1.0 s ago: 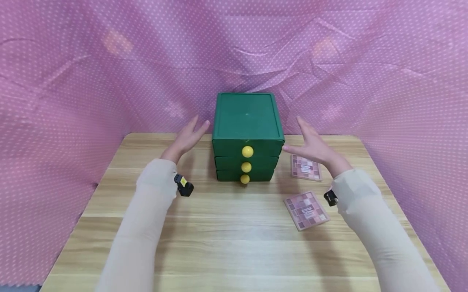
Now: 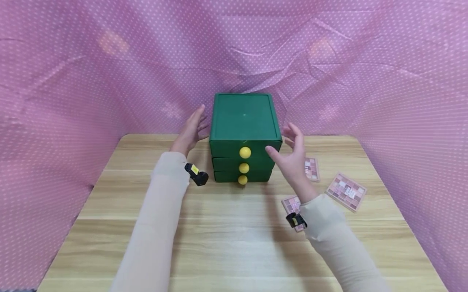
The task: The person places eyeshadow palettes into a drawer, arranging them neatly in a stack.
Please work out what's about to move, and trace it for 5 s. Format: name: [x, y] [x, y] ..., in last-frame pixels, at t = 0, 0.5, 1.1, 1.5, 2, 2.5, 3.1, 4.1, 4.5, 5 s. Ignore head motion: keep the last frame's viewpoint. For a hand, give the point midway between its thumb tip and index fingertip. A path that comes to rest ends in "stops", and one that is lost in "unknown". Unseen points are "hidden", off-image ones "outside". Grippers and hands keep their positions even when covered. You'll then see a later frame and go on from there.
green drawer with yellow knob: [245, 149] [245, 149] [246, 149] [246, 149] [246, 150] [246, 155] [247, 162] [248, 166] [247, 169] [246, 172]
left hand: [200, 108] [206, 109] [210, 114] stops
right hand: [273, 135] [260, 147] [242, 151] [241, 152] [241, 153] [242, 161] [242, 172] [244, 183] [243, 191] [242, 199]

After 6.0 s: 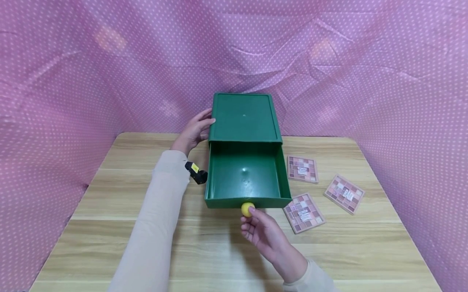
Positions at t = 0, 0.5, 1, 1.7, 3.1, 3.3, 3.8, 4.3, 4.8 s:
pink eyeshadow palette: [303, 213] [303, 213] [303, 213] [303, 213] [304, 213] [305, 214] [308, 210] [318, 195] [325, 178]
right hand: [244, 209] [246, 217] [270, 216] [300, 211] [305, 222] [306, 221] [308, 218] [321, 203] [328, 187]

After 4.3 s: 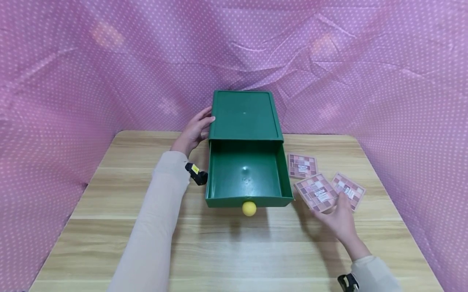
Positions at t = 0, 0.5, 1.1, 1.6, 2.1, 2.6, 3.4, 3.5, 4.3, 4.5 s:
pink eyeshadow palette: [317, 193] [324, 176] [324, 152] [306, 138] [260, 146] [240, 164] [230, 176] [230, 176] [232, 179] [232, 180]
right hand: [321, 201] [328, 185] [328, 161] [312, 146] [271, 152] [252, 165] [238, 173] [238, 174] [240, 176] [242, 174]

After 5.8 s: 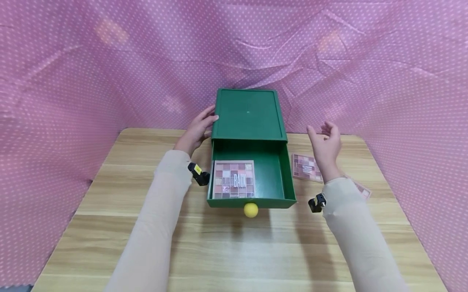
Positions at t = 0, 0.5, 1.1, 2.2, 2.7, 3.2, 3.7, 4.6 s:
pink eyeshadow palette: [306, 168] [306, 168] [306, 168] [304, 165] [302, 166] [304, 170] [305, 166] [321, 137]
right hand: [313, 124] [310, 143] [307, 162] [301, 172] [304, 175] [304, 177] [306, 172] [323, 146]

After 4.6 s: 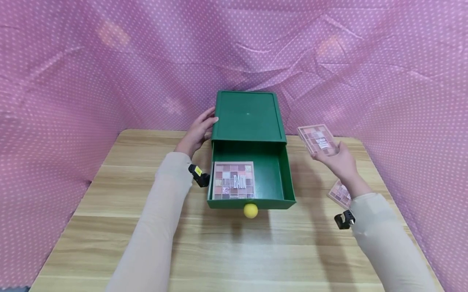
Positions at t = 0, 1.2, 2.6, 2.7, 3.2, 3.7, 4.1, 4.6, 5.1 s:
pink eyeshadow palette: [318, 141] [286, 133] [240, 171] [239, 172] [235, 178] stops
right hand: [321, 148] [296, 140] [252, 171] [250, 171] [245, 176] [245, 179] [246, 174] [259, 155] [296, 143]

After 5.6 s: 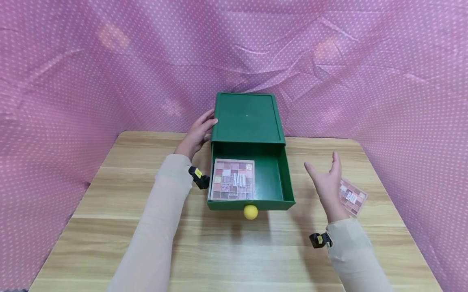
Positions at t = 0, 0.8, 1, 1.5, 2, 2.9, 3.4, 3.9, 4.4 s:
pink eyeshadow palette: [351, 196] [351, 196] [351, 196] [351, 196] [347, 192] [344, 190] [339, 169] [335, 147] [322, 128]
right hand: [318, 156] [337, 180] [340, 186] [340, 195] [339, 196] [341, 197] [339, 177] [332, 156] [320, 140]

